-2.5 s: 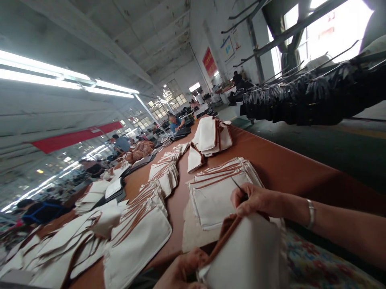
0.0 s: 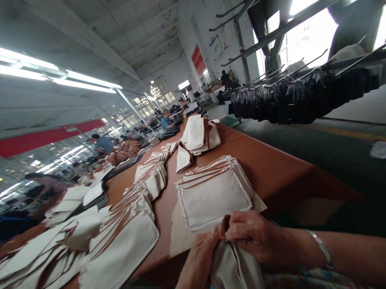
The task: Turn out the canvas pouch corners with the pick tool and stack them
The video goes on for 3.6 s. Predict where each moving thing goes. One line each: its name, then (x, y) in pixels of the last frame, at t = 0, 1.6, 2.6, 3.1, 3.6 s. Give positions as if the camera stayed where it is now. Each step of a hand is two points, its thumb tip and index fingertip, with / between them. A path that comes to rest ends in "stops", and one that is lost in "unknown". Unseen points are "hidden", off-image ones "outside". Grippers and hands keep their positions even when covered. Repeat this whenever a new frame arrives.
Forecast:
thin metal pick tool: (246, 238) (237, 215) (219, 216) hidden hidden
cream canvas pouch with brown trim: (235, 263) (236, 258) (227, 246) (196, 183) (182, 154)
right hand: (235, 242)/(234, 250) (233, 243)/(243, 247) (211, 237)/(215, 236) unknown

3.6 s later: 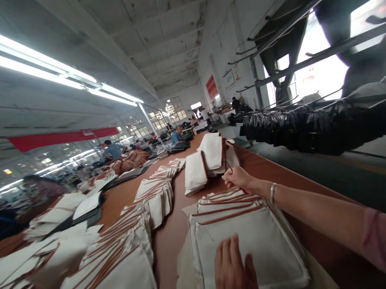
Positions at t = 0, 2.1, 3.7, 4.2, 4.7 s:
thin metal pick tool: hidden outside (281, 263) (274, 262) (288, 274)
cream canvas pouch with brown trim: (247, 247) outside outside outside outside
left hand: (238, 255)/(234, 237) outside outside outside outside
right hand: (220, 176)/(224, 180) outside outside outside outside

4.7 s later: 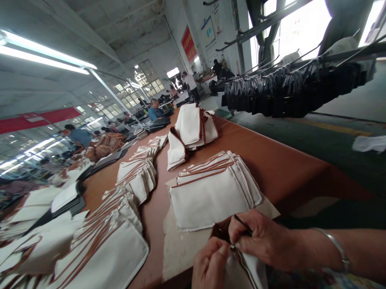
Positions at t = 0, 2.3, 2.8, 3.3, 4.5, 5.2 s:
thin metal pick tool: (243, 223) hidden (240, 270) (244, 222) (251, 219) (253, 223)
cream canvas pouch with brown trim: (243, 267) hidden outside outside outside outside
left hand: (226, 242)/(231, 263) (190, 285)/(194, 281) outside/(279, 282) (241, 278)/(231, 274) (250, 265)/(245, 262) (235, 259)/(245, 268)

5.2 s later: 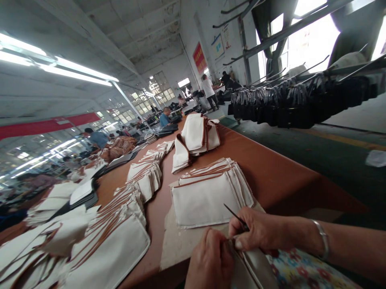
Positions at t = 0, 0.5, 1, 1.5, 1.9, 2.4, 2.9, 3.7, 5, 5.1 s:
thin metal pick tool: (236, 217) (241, 213) (241, 213) (241, 218) (245, 217) (245, 216) (245, 219) (257, 235) (247, 227) (254, 232)
cream canvas pouch with brown trim: (252, 269) (255, 267) (258, 271) (261, 272) (251, 275) (260, 276) (259, 275) (251, 274) (254, 275) (260, 282)
left hand: (219, 244)/(226, 252) (230, 249)/(227, 255) (227, 256)/(233, 252) (226, 257)/(234, 261) (209, 237)/(212, 250) (228, 258)/(234, 252) (225, 250)/(233, 255) (245, 254)/(239, 265) unknown
right hand: (238, 249)/(235, 250) (244, 245)/(236, 246) (244, 244)/(236, 247) (242, 250)/(237, 252) (246, 254)/(240, 255) (244, 249)/(237, 250) (244, 251)/(241, 251) (248, 252)/(248, 259) (253, 268)/(257, 270) (252, 269)/(255, 268)

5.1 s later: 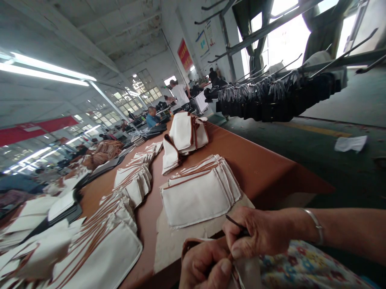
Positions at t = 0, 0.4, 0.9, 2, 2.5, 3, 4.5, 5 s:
thin metal pick tool: (237, 224) (228, 219) (236, 231) hidden (151, 239) hidden hidden (208, 165)
cream canvas pouch with brown trim: (241, 271) (240, 268) (240, 271) (222, 244) (180, 240) (171, 136) stops
left hand: (227, 261)/(221, 281) (232, 256)/(224, 262) (225, 257)/(231, 275) unknown
right hand: (235, 259)/(239, 258) (232, 251)/(235, 249) (238, 261)/(239, 259) (208, 258)/(198, 228) (167, 246)/(171, 241) (193, 154)/(194, 155) (214, 171)/(211, 171) (211, 174)/(207, 173)

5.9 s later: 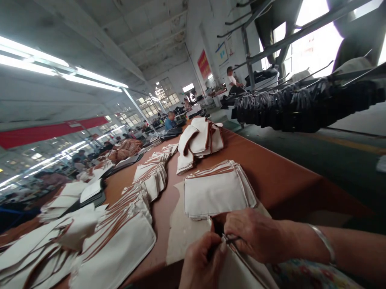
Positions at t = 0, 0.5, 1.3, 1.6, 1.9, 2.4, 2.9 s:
thin metal pick tool: (233, 238) (232, 217) (231, 216) (237, 218) (236, 244) (231, 216) (230, 214)
left hand: (225, 243)/(225, 251) (221, 245)/(224, 260) (231, 247)/(229, 260) (229, 245)/(227, 257) (230, 249)/(231, 262) (228, 246)/(231, 263) (226, 242)/(231, 259)
right hand: (231, 243)/(232, 247) (233, 241)/(239, 243) (231, 243)/(236, 242) (241, 250)/(235, 243) (243, 252)/(238, 253) (232, 251)/(234, 242) (238, 242)/(232, 242)

